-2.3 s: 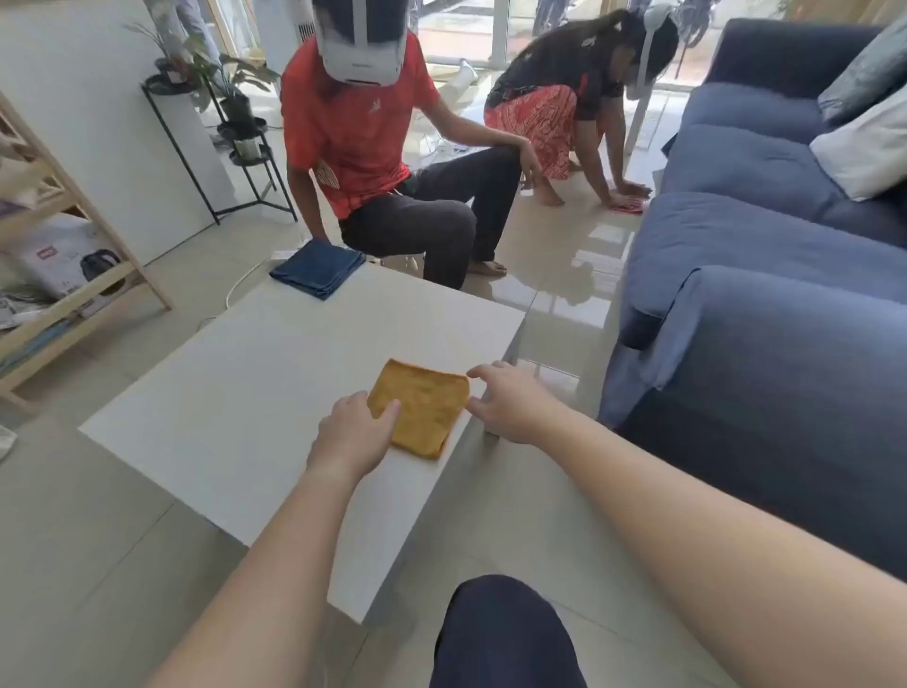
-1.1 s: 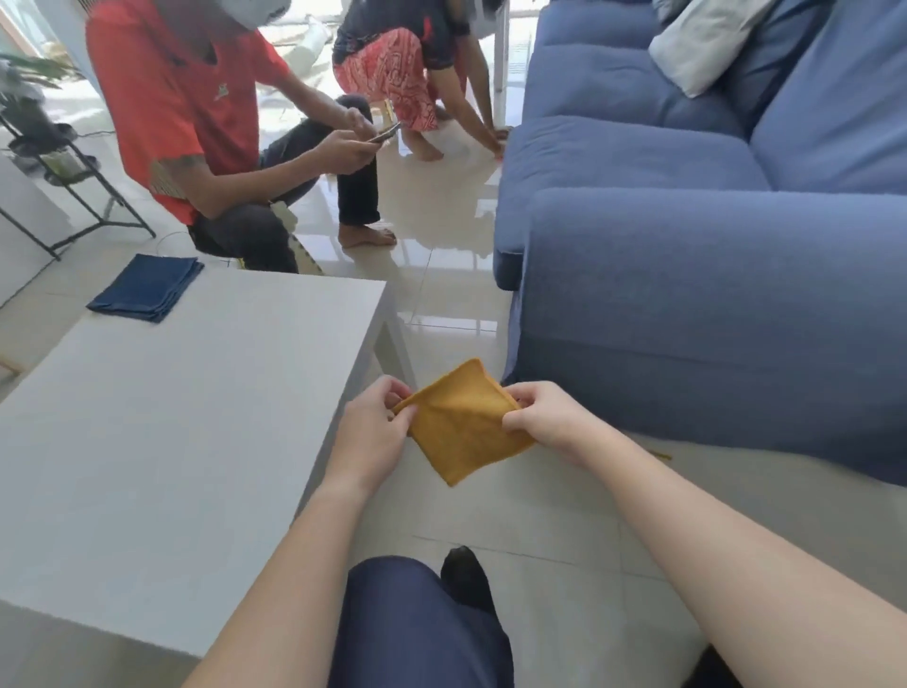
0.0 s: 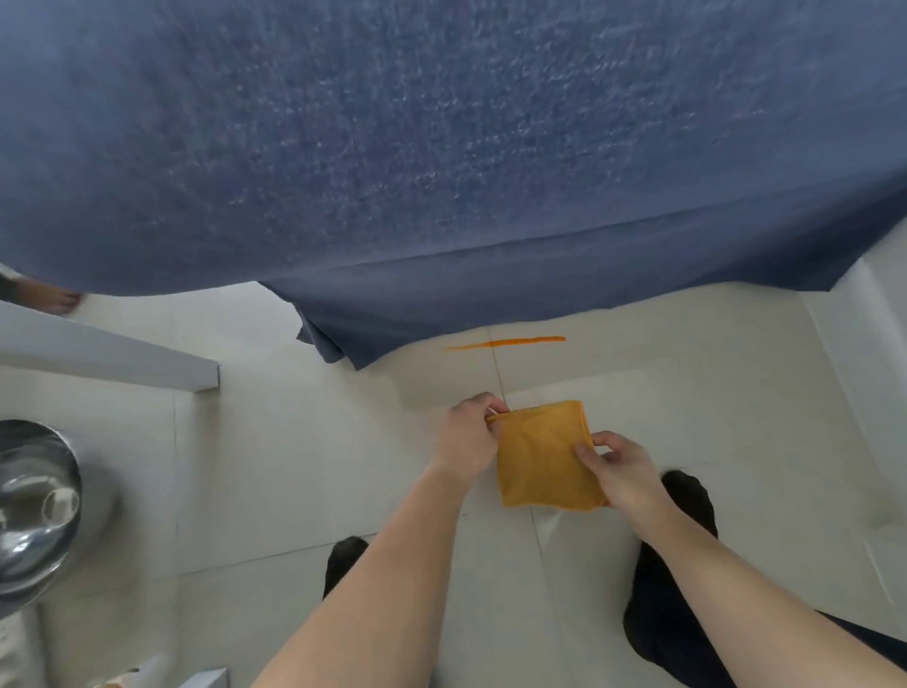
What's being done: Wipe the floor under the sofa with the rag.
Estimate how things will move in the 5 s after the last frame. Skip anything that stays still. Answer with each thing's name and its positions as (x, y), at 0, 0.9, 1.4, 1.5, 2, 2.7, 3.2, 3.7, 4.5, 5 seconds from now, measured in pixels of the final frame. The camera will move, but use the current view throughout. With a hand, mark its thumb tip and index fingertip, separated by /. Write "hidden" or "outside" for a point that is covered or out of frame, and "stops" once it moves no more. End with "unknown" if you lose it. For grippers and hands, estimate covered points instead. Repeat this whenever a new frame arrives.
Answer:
folded yellow rag: (546, 455) (556, 430) (607, 368) (606, 359) (605, 354) (598, 364) (603, 363) (601, 367) (587, 358) (587, 362)
left hand: (492, 419)/(506, 414) (466, 427)/(413, 384) (475, 434)/(413, 384) stops
right hand: (574, 443)/(576, 448) (524, 430)/(537, 392) (574, 363)/(596, 335) (568, 353)/(592, 327) (571, 344)/(582, 318) (566, 370)/(571, 335) (570, 371)/(574, 335) (566, 376)/(575, 338) (552, 364)/(559, 327) (552, 371)/(558, 332)

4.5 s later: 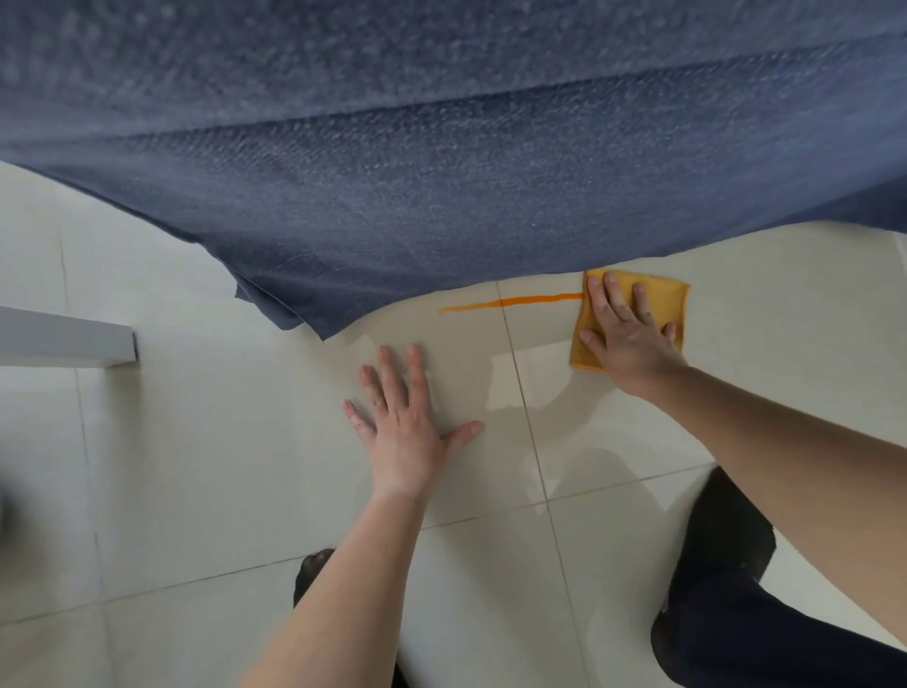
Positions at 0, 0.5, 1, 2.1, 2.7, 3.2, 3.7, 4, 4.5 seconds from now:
folded yellow rag: (631, 322) (630, 328) (626, 333) (622, 337) (624, 321) (626, 328) (619, 331) (601, 323) (600, 326)
right hand: (583, 330)/(595, 280) (583, 339)/(593, 288) (579, 348)/(589, 294) (575, 353)/(591, 297) (575, 332)/(593, 279) (577, 343)/(593, 287) (570, 346)/(585, 288) (552, 339)/(569, 281) (551, 340)/(565, 282)

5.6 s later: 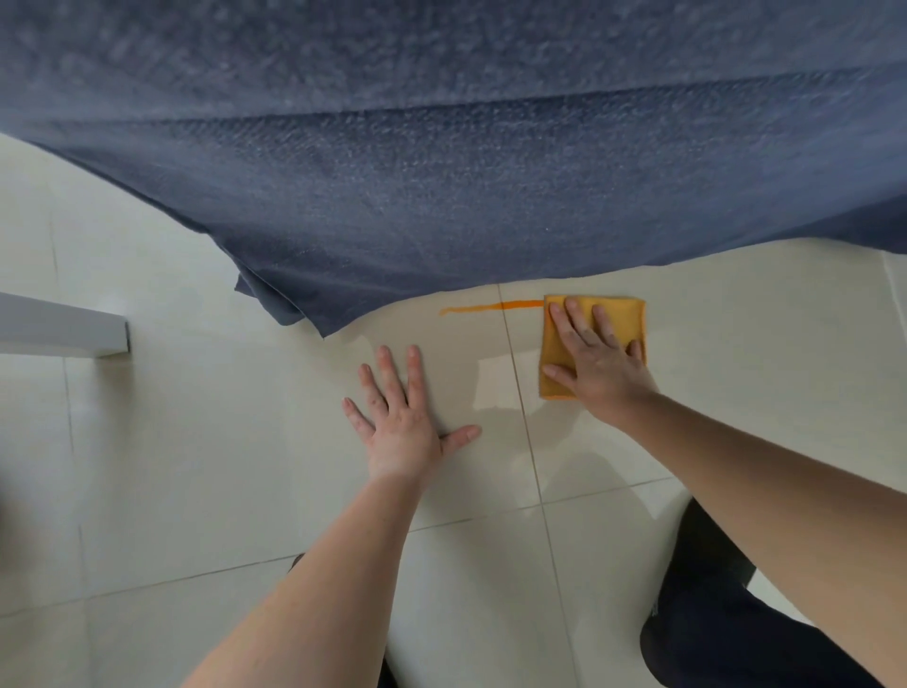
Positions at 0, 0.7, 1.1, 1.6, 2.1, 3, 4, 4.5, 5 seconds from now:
folded yellow rag: (594, 346) (600, 334) (595, 347) (594, 341) (591, 339) (580, 336) (569, 330) (559, 326) (554, 324)
left hand: (480, 422)/(404, 351) (482, 422)/(404, 352) (482, 421)/(404, 352) (480, 423)/(404, 352) (481, 422)/(404, 352) (480, 421)/(404, 352) (449, 423)/(366, 356) stops
right hand: (547, 364)/(561, 304) (550, 352)/(567, 290) (547, 366)/(562, 304) (547, 361)/(559, 298) (543, 360)/(555, 295) (535, 360)/(542, 295) (514, 350)/(534, 285) (529, 329)/(527, 280) (510, 330)/(522, 277)

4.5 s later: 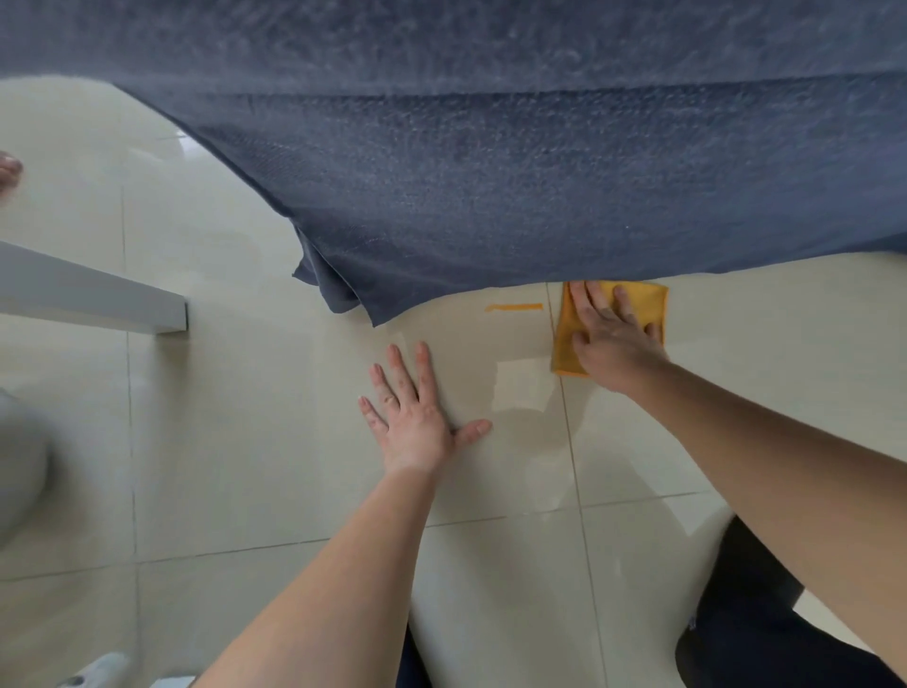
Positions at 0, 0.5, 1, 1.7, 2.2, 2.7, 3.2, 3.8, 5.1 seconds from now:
folded yellow rag: (609, 328) (604, 325) (584, 328) (578, 352) (581, 333) (570, 331) (563, 357) (529, 382) (574, 409)
left hand: (492, 418)/(413, 347) (492, 416)/(411, 347) (492, 417)/(412, 347) (491, 417)/(412, 347) (477, 429)/(396, 348) (478, 429)/(396, 350) (480, 428)/(397, 348) (479, 428)/(395, 348) (507, 404)/(519, 394)
right hand: (578, 330)/(578, 280) (558, 329)/(572, 277) (538, 333)/(552, 282) (537, 367)/(540, 309) (535, 344)/(545, 288) (525, 340)/(537, 285) (519, 378)/(522, 317) (482, 407)/(482, 344) (633, 414)/(623, 408)

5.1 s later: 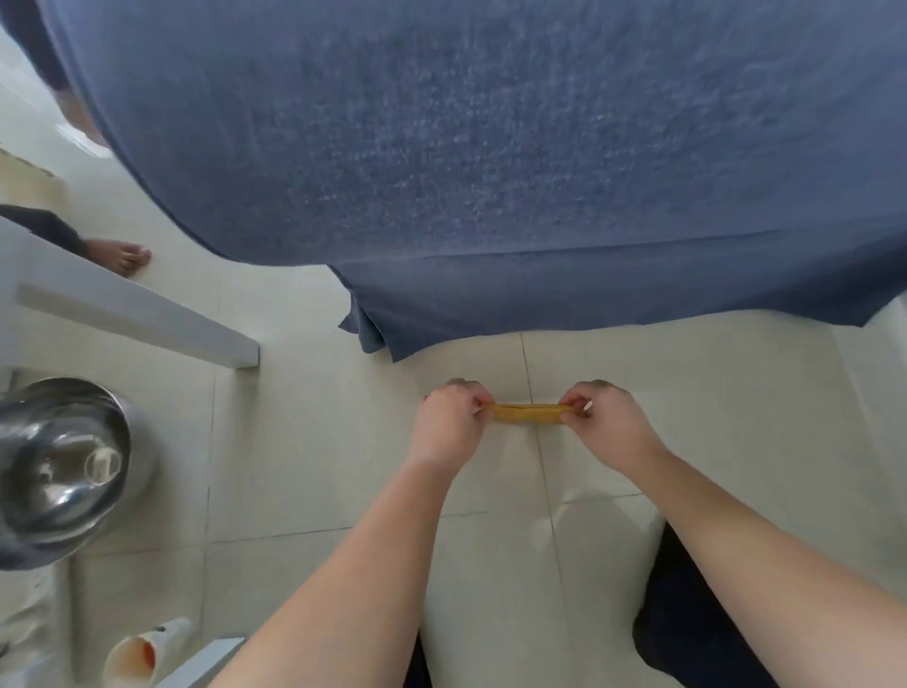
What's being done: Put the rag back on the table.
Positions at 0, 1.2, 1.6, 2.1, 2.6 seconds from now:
folded yellow rag: (529, 413) outside outside outside outside
left hand: (483, 409)/(492, 403) outside outside outside outside
right hand: (568, 416)/(561, 412) outside outside outside outside

